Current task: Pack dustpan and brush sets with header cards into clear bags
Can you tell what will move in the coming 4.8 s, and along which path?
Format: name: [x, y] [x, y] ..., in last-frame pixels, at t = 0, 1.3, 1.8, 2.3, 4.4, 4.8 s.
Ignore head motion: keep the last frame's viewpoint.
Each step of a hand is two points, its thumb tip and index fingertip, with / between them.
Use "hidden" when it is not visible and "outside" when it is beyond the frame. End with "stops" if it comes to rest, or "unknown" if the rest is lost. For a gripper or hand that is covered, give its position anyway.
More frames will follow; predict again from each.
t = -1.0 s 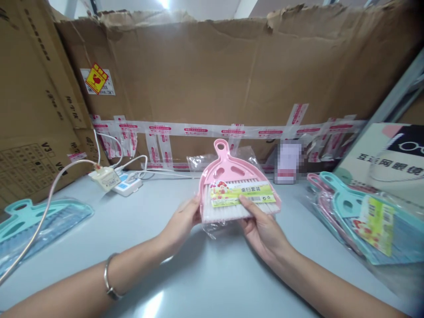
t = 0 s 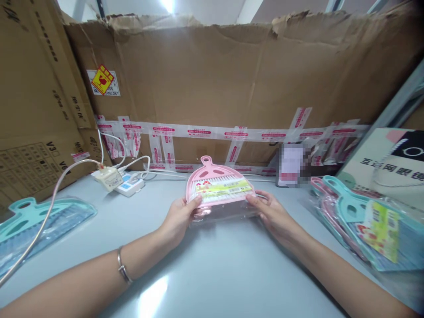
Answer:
pink dustpan: [219, 185] [225, 178] [224, 179] [224, 184] [215, 212] [217, 209]
pink brush with white bristles: [218, 184] [224, 176] [224, 181] [224, 186] [219, 199] [221, 196]
green header card: [222, 190] [230, 187] [226, 198] [225, 202] [233, 215] [237, 212]
clear plastic bag: [222, 196] [225, 180] [225, 177] [227, 180] [52, 163] [37, 176]
left hand: [205, 195]/[208, 199] [214, 214]/[209, 187] [200, 199]/[199, 184] [201, 206]/[204, 194] [57, 150]/[33, 158] [181, 180]/[184, 180]

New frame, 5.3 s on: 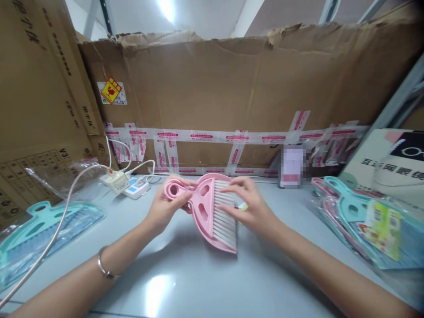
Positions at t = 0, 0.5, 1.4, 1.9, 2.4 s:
pink dustpan: [211, 215] [178, 195] [167, 201] stops
pink brush with white bristles: [213, 208] [212, 174] [213, 204] [225, 201] [226, 202]
green header card: [243, 207] [237, 215] [248, 209] [264, 205] [264, 205]
left hand: [191, 191]/[187, 188] [165, 192]/[156, 180] [192, 246]/[196, 223] [236, 244]/[238, 232] [233, 246]/[237, 231]
right hand: [223, 203]/[223, 190] [210, 182]/[210, 182] [245, 215]/[238, 207] [303, 187]/[297, 183] unknown

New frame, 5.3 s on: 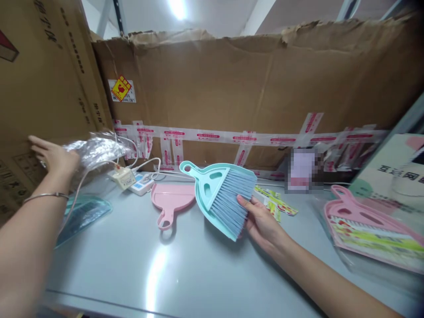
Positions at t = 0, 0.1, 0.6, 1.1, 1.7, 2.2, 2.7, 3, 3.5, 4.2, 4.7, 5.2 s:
teal dustpan: [220, 200] [221, 199] [205, 209] [203, 187] [177, 194] [180, 192] stops
teal brush with blue bristles: [223, 193] [224, 192] [207, 201] [206, 179] [226, 197] [232, 202] stops
clear plastic bag: [96, 152] [108, 154] [88, 161] [88, 161] [88, 161] [88, 161] [88, 161] [88, 161] [88, 161] [88, 161] hidden hidden
pink dustpan: [368, 230] [368, 230] [368, 230] [368, 230] [368, 230] [368, 227] [369, 226] [296, 184] [207, 176] [220, 178] [210, 193] [211, 194]
pink brush with white bristles: [366, 226] [366, 226] [366, 226] [366, 226] [366, 226] [367, 224] [367, 223] [294, 181] [205, 172] [218, 176] [211, 185] [213, 186]
green header card: [374, 239] [374, 239] [374, 239] [374, 239] [374, 239] [373, 239] [373, 238] [297, 196] [211, 183] [223, 203] [225, 212] [227, 205]
clear plastic bag: [370, 240] [370, 240] [370, 240] [370, 240] [370, 240] [372, 241] [373, 241] [297, 198] [207, 186] [215, 181] [175, 140] [97, 162]
left hand: [83, 141]/[36, 127] [105, 142]/[69, 123] [186, 193]/[186, 174] [203, 206]/[190, 178] [161, 196]/[169, 203] [161, 191]/[173, 191] [168, 193]/[177, 192] [187, 186]/[191, 180] [190, 167]/[197, 172] [188, 170]/[198, 175] [140, 128]/[146, 140] [90, 147]/[61, 131]
right hand: [236, 197]/[236, 195] [237, 196]/[236, 193] [233, 193]/[237, 179] [216, 189]/[201, 173] [238, 205]/[219, 204] unknown

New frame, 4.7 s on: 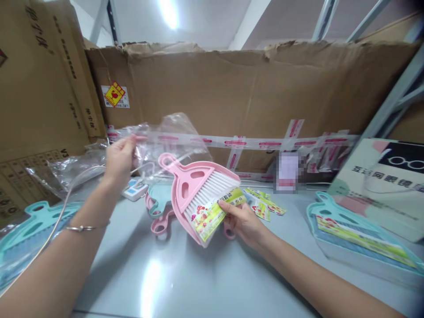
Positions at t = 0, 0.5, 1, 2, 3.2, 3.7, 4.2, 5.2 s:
pink dustpan: [202, 196] [204, 196] [210, 194] [154, 166] [172, 194] [159, 199] stops
pink brush with white bristles: [203, 188] [205, 189] [214, 187] [242, 158] [220, 202] stops
green header card: [217, 214] [219, 207] [244, 206] [256, 211] [256, 211] [256, 211] [256, 211] hidden
clear plastic bag: [169, 146] [90, 168] [71, 172] stops
teal dustpan: [353, 231] [353, 231] [353, 231] [353, 231] hidden [210, 184] [190, 178] [184, 173]
teal brush with blue bristles: [352, 229] [352, 229] [352, 229] hidden hidden [210, 182] [190, 176] [186, 171]
green header card: [361, 240] [361, 240] [361, 240] [361, 240] hidden [215, 192] [194, 186] [267, 204]
clear plastic bag: [356, 243] [356, 243] [356, 243] hidden hidden [214, 205] [192, 192] [191, 187]
left hand: [134, 134]/[141, 146] [82, 153]/[52, 137] [189, 169]/[193, 160] [157, 163]/[144, 156] [168, 182]/[168, 185] [185, 181]/[191, 186] unknown
right hand: [218, 202]/[216, 201] [221, 197]/[220, 192] [243, 194]/[235, 191] [238, 166]/[237, 164] unknown

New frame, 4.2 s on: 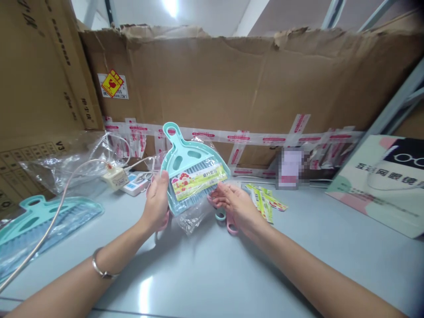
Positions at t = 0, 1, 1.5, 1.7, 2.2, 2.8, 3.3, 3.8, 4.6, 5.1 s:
teal dustpan: [192, 172] [185, 168] [203, 187] [204, 196] [204, 194] [196, 206] [152, 153] [174, 185] stops
teal brush with blue bristles: [192, 170] [188, 166] [204, 183] [209, 191] [209, 189] [202, 200] [267, 159] [219, 198] [227, 188] [227, 188]
green header card: [197, 180] [267, 207] stops
clear plastic bag: [195, 187] [195, 182] [202, 174] [141, 140] [75, 158] stops
right hand: [218, 183]/[218, 191] [235, 175]/[235, 180] [223, 191]/[223, 187] [229, 189]/[227, 186] [229, 187]/[227, 185] [231, 184]/[234, 172] [264, 166]/[262, 161] [238, 193]/[217, 196] unknown

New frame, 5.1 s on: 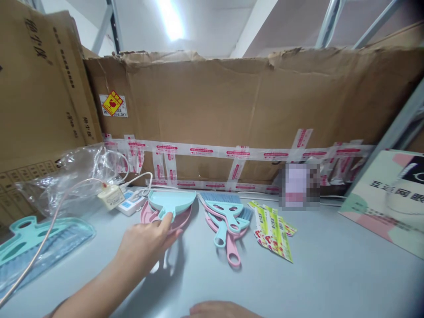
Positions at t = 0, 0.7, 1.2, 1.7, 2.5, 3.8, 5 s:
teal dustpan: [171, 202] [137, 241] [197, 234] [207, 203] [198, 190] [199, 209] [206, 210]
teal brush with blue bristles: [225, 209] [225, 209] [225, 209] [232, 217] [243, 231] [205, 254] [209, 261]
left hand: [173, 225]/[169, 224] [142, 166]/[139, 167] [209, 178]/[222, 162] [194, 219]/[194, 203] [177, 206]/[179, 204] [198, 240]/[201, 217] [205, 250]/[204, 233]

